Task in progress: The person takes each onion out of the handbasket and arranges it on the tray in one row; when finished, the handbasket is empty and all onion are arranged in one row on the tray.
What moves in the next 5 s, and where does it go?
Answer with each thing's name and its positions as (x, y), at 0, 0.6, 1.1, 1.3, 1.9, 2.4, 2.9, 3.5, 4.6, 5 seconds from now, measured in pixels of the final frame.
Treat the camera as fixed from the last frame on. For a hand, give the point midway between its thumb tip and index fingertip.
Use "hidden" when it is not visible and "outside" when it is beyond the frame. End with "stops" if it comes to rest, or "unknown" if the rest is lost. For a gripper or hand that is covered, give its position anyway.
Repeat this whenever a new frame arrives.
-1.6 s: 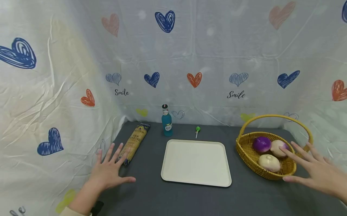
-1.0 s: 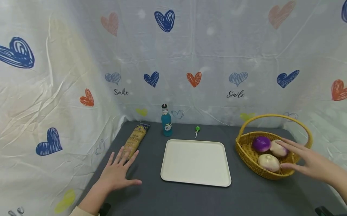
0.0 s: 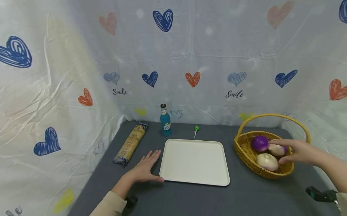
white onion with a purple patch: (267, 162) (267, 162) (267, 162) (267, 162) (267, 162) (268, 161) (271, 157) (271, 153) (262, 146) (256, 146)
right hand: (272, 153) (269, 158) (271, 159) (271, 161) (268, 163) (266, 162) (268, 158) (269, 155) (261, 148) (255, 147)

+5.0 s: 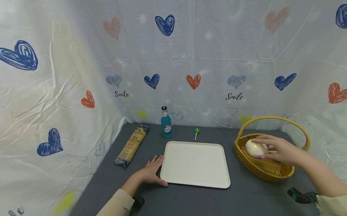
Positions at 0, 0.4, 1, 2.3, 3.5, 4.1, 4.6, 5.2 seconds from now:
white onion with a purple patch: (256, 148) (251, 148) (243, 147) (228, 146) (209, 147) (201, 146) (193, 147) (184, 150)
right hand: (256, 150) (250, 149) (243, 149) (227, 147) (209, 148) (200, 148) (193, 148) (183, 150)

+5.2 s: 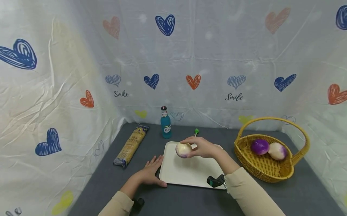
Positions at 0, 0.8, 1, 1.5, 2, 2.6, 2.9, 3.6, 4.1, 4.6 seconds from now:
white onion with a purple patch: (184, 150) (174, 155) stops
right hand: (183, 151) (172, 155) (171, 155) (170, 156) (171, 156) (177, 151) (182, 150) (199, 146) (211, 145) (223, 144)

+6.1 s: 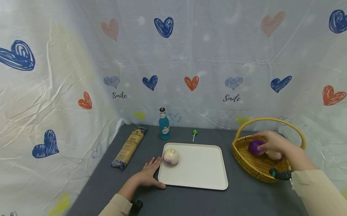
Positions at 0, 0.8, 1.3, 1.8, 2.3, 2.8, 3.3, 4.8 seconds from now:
purple onion: (256, 148) (257, 147) (256, 145) (254, 144) (251, 144) (240, 144) (227, 146) (206, 149)
right hand: (253, 144) (254, 148) (251, 150) (251, 148) (250, 148) (240, 147) (227, 150) (205, 154)

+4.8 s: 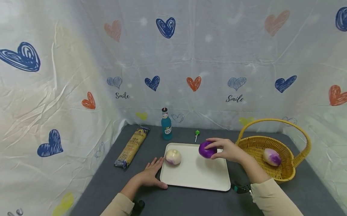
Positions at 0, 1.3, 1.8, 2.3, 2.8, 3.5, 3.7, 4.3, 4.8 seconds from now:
purple onion: (208, 150) (194, 157) stops
right hand: (207, 154) (193, 161) (192, 159) (192, 159) (195, 155) (211, 151) (217, 149) (233, 148) (250, 148)

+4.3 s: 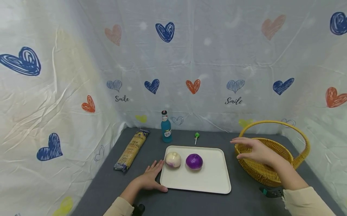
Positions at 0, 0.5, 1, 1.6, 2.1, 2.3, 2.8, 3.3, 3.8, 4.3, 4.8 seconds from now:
white and purple onion: (272, 159) (272, 159) (272, 159) (272, 159) (272, 159) (271, 159) (267, 153) (265, 150) (257, 151) (249, 150) (240, 149)
right hand: (233, 150) (249, 150) (258, 150) (264, 155) (268, 158) (267, 158) (262, 153) (259, 152) (252, 152) (245, 151) (237, 149)

